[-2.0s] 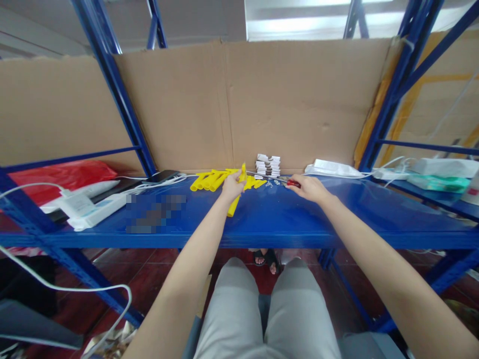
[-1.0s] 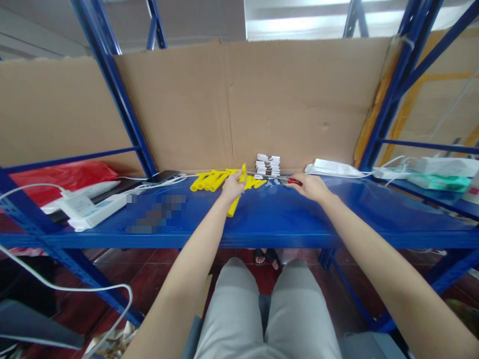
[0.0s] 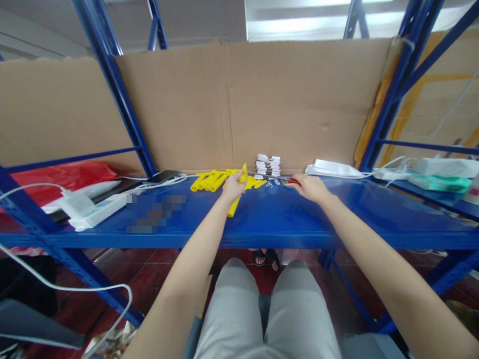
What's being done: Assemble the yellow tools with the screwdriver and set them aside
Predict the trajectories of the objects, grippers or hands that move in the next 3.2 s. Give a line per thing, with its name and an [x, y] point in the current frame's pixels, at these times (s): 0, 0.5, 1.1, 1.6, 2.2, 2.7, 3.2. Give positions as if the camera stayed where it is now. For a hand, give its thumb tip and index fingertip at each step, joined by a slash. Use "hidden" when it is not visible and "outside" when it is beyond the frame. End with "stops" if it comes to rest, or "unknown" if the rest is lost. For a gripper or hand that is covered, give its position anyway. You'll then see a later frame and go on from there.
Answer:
red-handled screwdriver: [290, 181] [289, 182] [288, 183] [287, 184] [292, 189] [297, 192] [300, 193]
left hand: [245, 182]/[241, 169] [245, 183]/[241, 170] [246, 182]/[242, 173] [247, 182]/[242, 172] [248, 186]/[246, 174] [248, 191]/[247, 176] [247, 193]/[247, 179]
right hand: [287, 183]/[290, 183] [286, 185]/[287, 185] [285, 187]/[286, 187] [286, 186]/[286, 187] [296, 189]/[294, 189] [302, 193]/[300, 193] [304, 193]/[302, 192]

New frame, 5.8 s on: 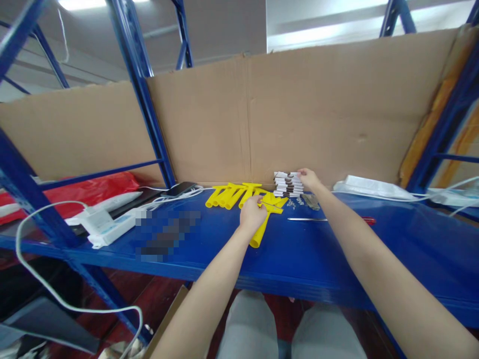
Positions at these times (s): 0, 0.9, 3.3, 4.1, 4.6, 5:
yellow T-shaped scraper: [263, 219] [262, 220] [251, 196] [251, 195] [266, 197] [277, 202]
black and white card sleeve: [294, 175] [289, 164] [285, 191] [283, 192] [282, 193] [278, 197]
left hand: [261, 206]/[263, 197] [259, 205]/[261, 197] [247, 190]/[252, 187] [248, 187]/[251, 187] [260, 189]/[263, 190] [269, 193]/[274, 189]
right hand: [296, 173]/[295, 171] [299, 161]/[302, 160] [297, 186]/[301, 191] [296, 187]/[298, 192] [293, 187]/[298, 193] [289, 192]/[294, 197]

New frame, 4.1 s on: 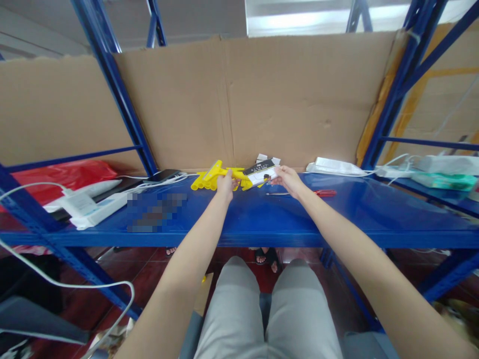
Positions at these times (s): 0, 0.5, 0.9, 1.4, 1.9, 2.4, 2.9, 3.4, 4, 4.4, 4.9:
yellow T-shaped scraper: [234, 177] [246, 178] [256, 181] [262, 182] [262, 182] [257, 182] [258, 180] [259, 175] stops
black and white card sleeve: [261, 172] [260, 173] [257, 176] [257, 174] [257, 175] [253, 175] [253, 175] [251, 172] [248, 165] [248, 161] [247, 158]
left hand: [230, 169]/[233, 169] [241, 170]/[244, 171] [249, 173]/[253, 169] [251, 175]/[255, 173] [249, 175]/[254, 172] [244, 176]/[248, 170] [246, 177]/[250, 175] [260, 179]/[260, 180] [242, 176]/[246, 175] [239, 175]/[238, 173] [240, 174]/[237, 170]
right hand: [272, 167]/[273, 171] [269, 167]/[273, 172] [266, 171]/[270, 175] [267, 169]/[271, 174] [267, 171]/[272, 173] [259, 179]/[263, 178] [259, 187]/[259, 180] [263, 185]/[258, 178] [263, 182]/[260, 175] stops

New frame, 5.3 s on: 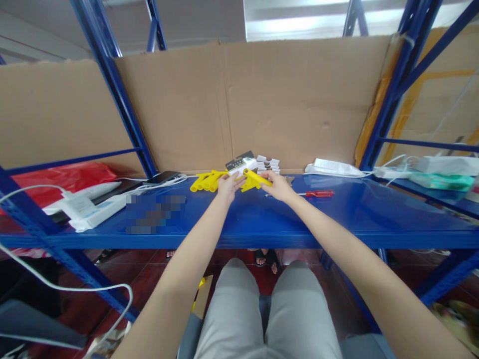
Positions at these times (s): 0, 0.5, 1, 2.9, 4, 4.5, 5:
yellow T-shaped scraper: [259, 179] [257, 184] [260, 192] [365, 187] [366, 186] stops
black and white card sleeve: [241, 164] [240, 173] [245, 177] [351, 180] [354, 178] stops
left hand: [241, 170]/[233, 170] [236, 178]/[233, 174] [239, 179]/[236, 174] [247, 172]/[248, 175] stops
right hand: [261, 184]/[257, 177] [258, 188]/[255, 182] [258, 194]/[252, 182] [355, 186]/[354, 185] [358, 184]/[358, 182] unknown

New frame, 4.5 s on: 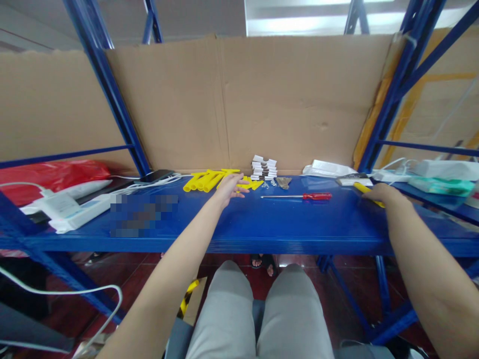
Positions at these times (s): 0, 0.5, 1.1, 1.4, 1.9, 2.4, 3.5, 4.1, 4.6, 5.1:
yellow T-shaped scraper: hidden hidden hidden hidden [220, 179] [224, 180] [264, 175] [257, 184] [252, 188] [251, 193]
left hand: [244, 174]/[244, 175] [243, 175]/[243, 176] [232, 183]/[235, 179] [231, 185]/[235, 182] [225, 178]/[224, 173] [228, 179]/[225, 174] [252, 185]/[258, 174] [252, 192]/[259, 175] [247, 194]/[262, 182] [246, 197]/[261, 187]

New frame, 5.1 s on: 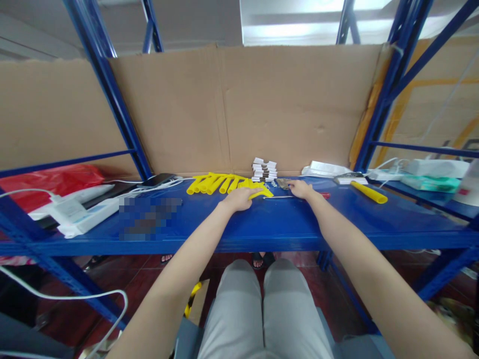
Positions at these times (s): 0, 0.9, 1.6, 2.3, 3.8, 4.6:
small metal plate: [284, 183] [284, 183] [283, 183] [290, 179] [271, 188] [269, 186]
right hand: [290, 187]/[283, 184] [284, 188]/[277, 187] [287, 185]/[285, 185] [292, 180]/[289, 176] [268, 195]/[275, 192] [269, 194]/[276, 193]

